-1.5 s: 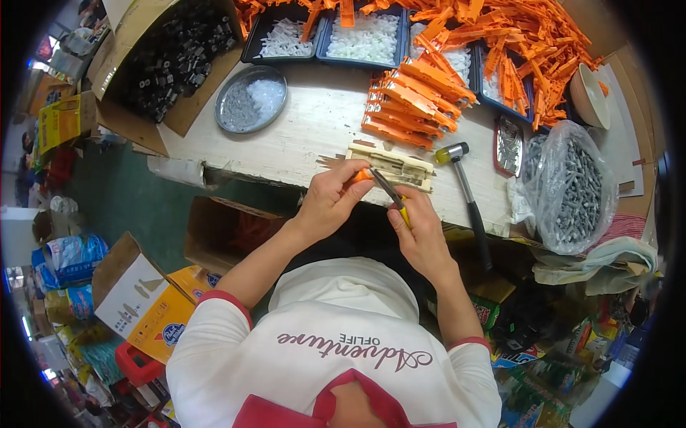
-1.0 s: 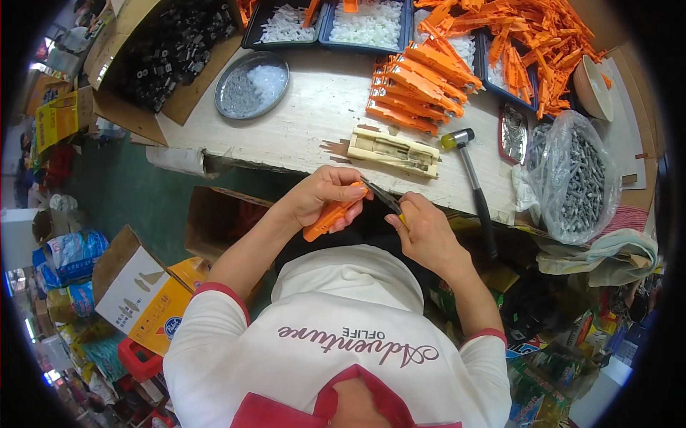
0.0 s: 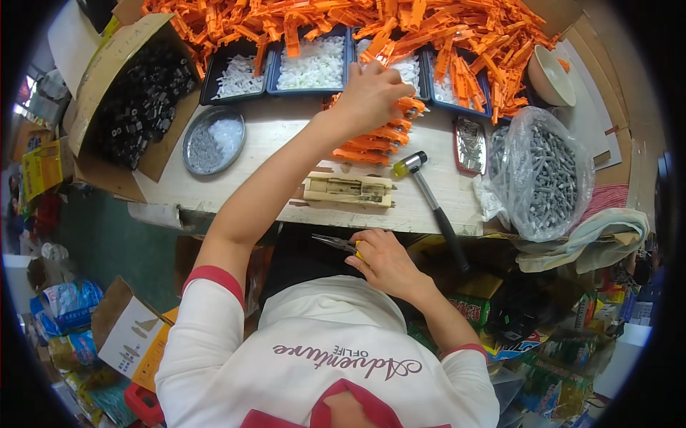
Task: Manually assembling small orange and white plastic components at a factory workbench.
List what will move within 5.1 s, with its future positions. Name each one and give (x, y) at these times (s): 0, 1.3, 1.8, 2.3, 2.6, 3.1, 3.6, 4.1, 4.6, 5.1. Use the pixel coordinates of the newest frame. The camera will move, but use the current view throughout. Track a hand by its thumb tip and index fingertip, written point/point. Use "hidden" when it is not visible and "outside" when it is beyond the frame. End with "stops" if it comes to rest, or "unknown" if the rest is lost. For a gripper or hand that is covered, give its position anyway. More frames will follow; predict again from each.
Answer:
yellow-handled needle-nose pliers: (349, 247) (343, 243) (347, 241) (367, 234) (377, 199) (361, 225) (343, 239) (372, 234) (383, 204) (371, 215)
orange plastic assembly: hidden hidden hidden (362, 112) (326, 185) (306, 238) (234, 265) hidden hidden hidden
orange plastic assembly: hidden hidden hidden hidden hidden hidden hidden hidden (322, 179) (313, 208)
left hand: (396, 108)/(406, 93) (301, 234)/(313, 243) (265, 236)/(263, 220) (373, 122)/(381, 111) (331, 182)/(336, 163) (329, 214)/(334, 214) (250, 275)/(249, 260) (392, 131)/(399, 120) (332, 162)/(337, 140) (337, 198)/(339, 181)
right hand: (349, 263)/(360, 256) (343, 258)/(354, 249) (350, 258)/(359, 249) (367, 248)/(374, 241) (372, 215)/(376, 206) (359, 242)/(367, 232) (344, 255)/(355, 249) (368, 248)/(376, 240) (376, 218)/(383, 213) (366, 228)/(372, 221)

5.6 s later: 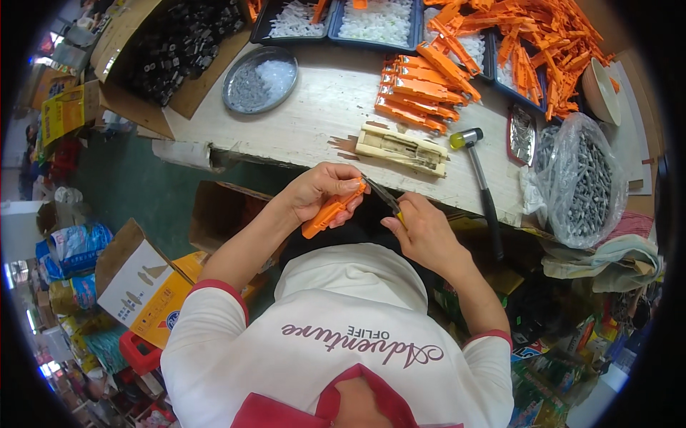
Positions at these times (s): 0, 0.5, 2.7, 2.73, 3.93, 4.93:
yellow-handled needle-nose pliers: (392, 204) (417, 202) (380, 208) (379, 208) (392, 209) (395, 211)
orange plastic assembly: (333, 210) (253, 220) hidden hidden hidden hidden
orange plastic assembly: (448, 71) (448, 71) (322, 221) (321, 222) (343, 196) (353, 187)
left hand: (356, 185)/(364, 192) (268, 213)/(265, 202) (341, 192)/(353, 203) (339, 190)/(352, 202) (357, 177)/(364, 174) (363, 188)/(366, 182)
right hand: (389, 222)/(402, 212) (412, 219)/(421, 213) (384, 225)/(395, 213) (383, 225)/(393, 213) (390, 224)/(400, 217) (392, 225)/(403, 219)

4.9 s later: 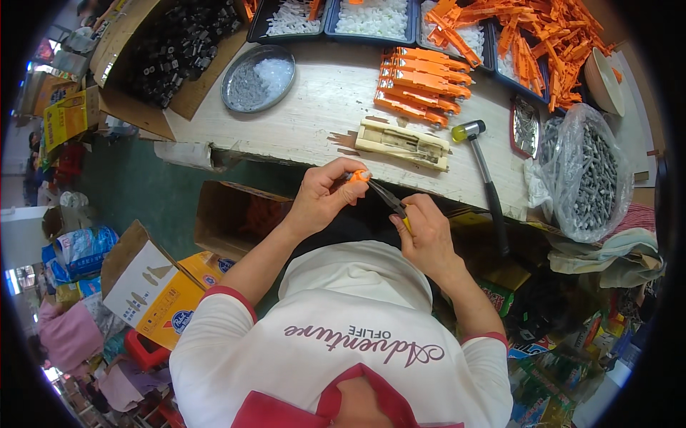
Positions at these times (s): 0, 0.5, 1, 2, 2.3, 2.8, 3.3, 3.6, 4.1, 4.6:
yellow-handled needle-nose pliers: (397, 207) (407, 202) (405, 203) (408, 200) (430, 191) (431, 160) (423, 174) (407, 191) (404, 191) (426, 187)
orange plastic assembly: (353, 182) (361, 189) (341, 192) hidden hidden hidden hidden hidden hidden hidden
orange plastic assembly: hidden hidden hidden (437, 58) (432, 60) (385, 133) (382, 148) (343, 199) hidden hidden
left hand: (363, 183)/(366, 177) (369, 195)/(374, 180) (373, 190)/(373, 173) (387, 122)/(385, 113) (438, 95)/(443, 86) (388, 129)/(395, 116) (393, 151)/(395, 141) (365, 168)/(377, 177) (301, 186)/(299, 170) (440, 73)/(443, 69)
right hand: (394, 220)/(405, 214) (406, 217)/(415, 209) (403, 217)/(414, 211) (410, 216)/(417, 205) (430, 208)/(435, 198) (428, 174)/(433, 170) (416, 189)/(424, 182) (406, 209)/(415, 200) (404, 210)/(416, 203) (423, 203)/(433, 196)

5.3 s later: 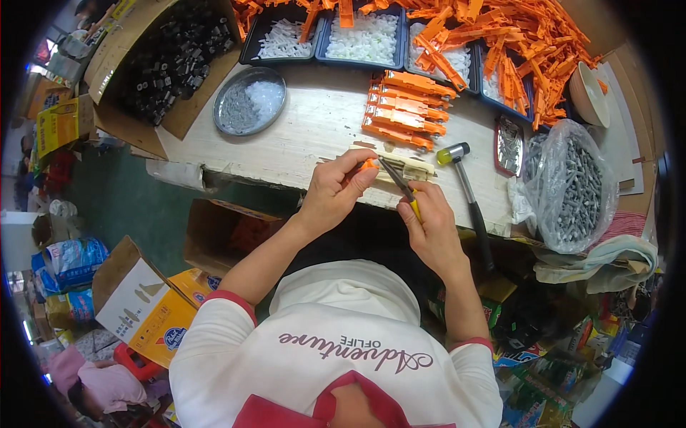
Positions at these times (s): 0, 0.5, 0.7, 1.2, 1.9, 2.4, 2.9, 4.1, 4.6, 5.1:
yellow-handled needle-nose pliers: (406, 190) (401, 202) (391, 216) (385, 219) (419, 205) (406, 187) (403, 193) (382, 216) (409, 208) (412, 181)
orange plastic assembly: (362, 168) (360, 182) (329, 228) (249, 236) hidden hidden hidden hidden hidden hidden
orange plastic assembly: hidden hidden hidden hidden (409, 97) (361, 166) (361, 174) hidden hidden hidden
orange plastic assembly: hidden hidden hidden hidden hidden (421, 83) (421, 83) (421, 83) (402, 78) (370, 162)
left hand: (371, 172)/(376, 158) (371, 182)/(372, 172) (353, 196)/(359, 204) (266, 242)/(264, 234) (409, 119)/(417, 108) (371, 171)/(376, 156) (374, 178)/(376, 159) (382, 121)/(382, 109) (415, 84)/(421, 74) (375, 162)/(382, 149)
right hand: (401, 205)/(408, 202) (397, 217)/(404, 209) (390, 234)/(400, 225) (381, 236)/(392, 228) (415, 216)/(424, 214) (401, 200)/(408, 196) (398, 206)/(406, 201) (385, 231)/(399, 224) (406, 224)/(416, 217) (407, 196)/(413, 192)

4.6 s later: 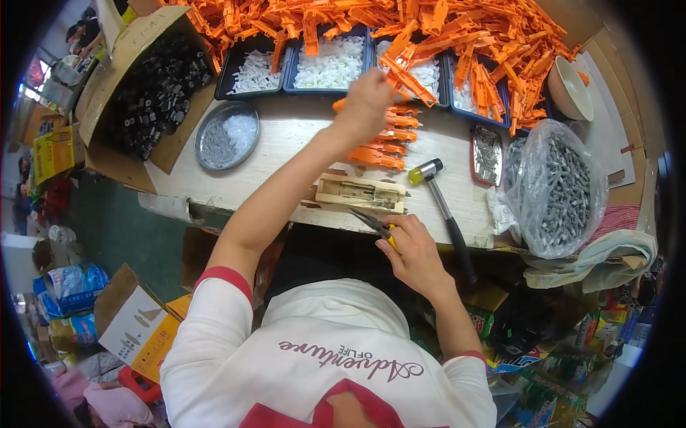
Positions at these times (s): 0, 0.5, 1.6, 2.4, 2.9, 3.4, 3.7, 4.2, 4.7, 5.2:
yellow-handled needle-nose pliers: (383, 229) (381, 204) (347, 241) (388, 230) (384, 207) (380, 219) (376, 228) (347, 244) (365, 237) (389, 222)
orange plastic assembly: (367, 102) (331, 193) (282, 262) hidden hidden hidden hidden hidden hidden hidden
orange plastic assembly: hidden hidden hidden (382, 119) (316, 200) (338, 205) (335, 215) (287, 269) hidden hidden
left hand: (382, 104)/(388, 94) (341, 190)/(349, 175) (303, 238)/(314, 246) (393, 140)/(397, 131) (326, 178)/(331, 160) (349, 209)/(348, 189) (345, 217)/(349, 210) (298, 246)/(307, 251) (324, 203)/(321, 196) (347, 135)/(351, 124)
right hand: (380, 245)/(390, 238) (376, 219)/(384, 214) (352, 257)/(362, 246) (384, 246)/(397, 239) (381, 219)/(385, 214) (376, 231)/(382, 226) (373, 243)/(380, 235) (355, 260)/(364, 250) (366, 253)/(376, 245) (386, 240)/(395, 232)

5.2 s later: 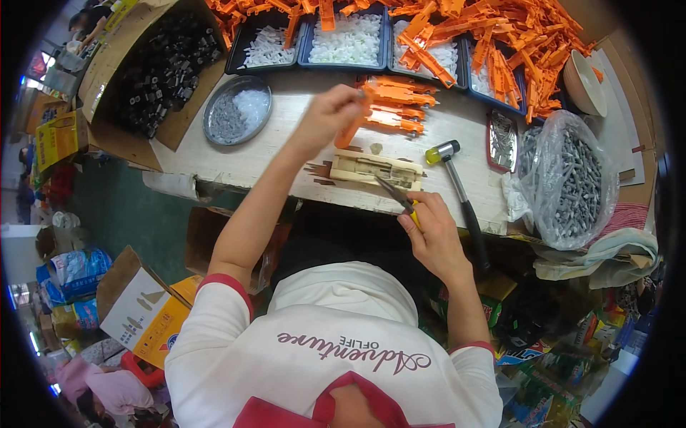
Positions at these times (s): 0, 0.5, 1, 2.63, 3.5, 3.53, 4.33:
yellow-handled needle-nose pliers: (405, 202) (398, 188) (389, 208) (405, 183) (390, 202) (388, 204) (376, 215)
orange plastic assembly: (355, 120) (356, 169) (329, 217) hidden hidden hidden hidden
orange plastic assembly: hidden hidden hidden (333, 143) (330, 208) (328, 213) hidden
left hand: (365, 112)/(369, 101) (364, 171)/(370, 155) (356, 192)/(361, 191) (341, 118)/(350, 107) (356, 181)/(364, 181) (351, 183)/(361, 187) (300, 193)/(300, 189)
right hand: (401, 220)/(410, 213) (390, 200)/(397, 195) (385, 224)/(396, 217) (400, 200)/(410, 193) (385, 214)/(397, 206) (384, 218)/(397, 211) (378, 233)/(393, 225)

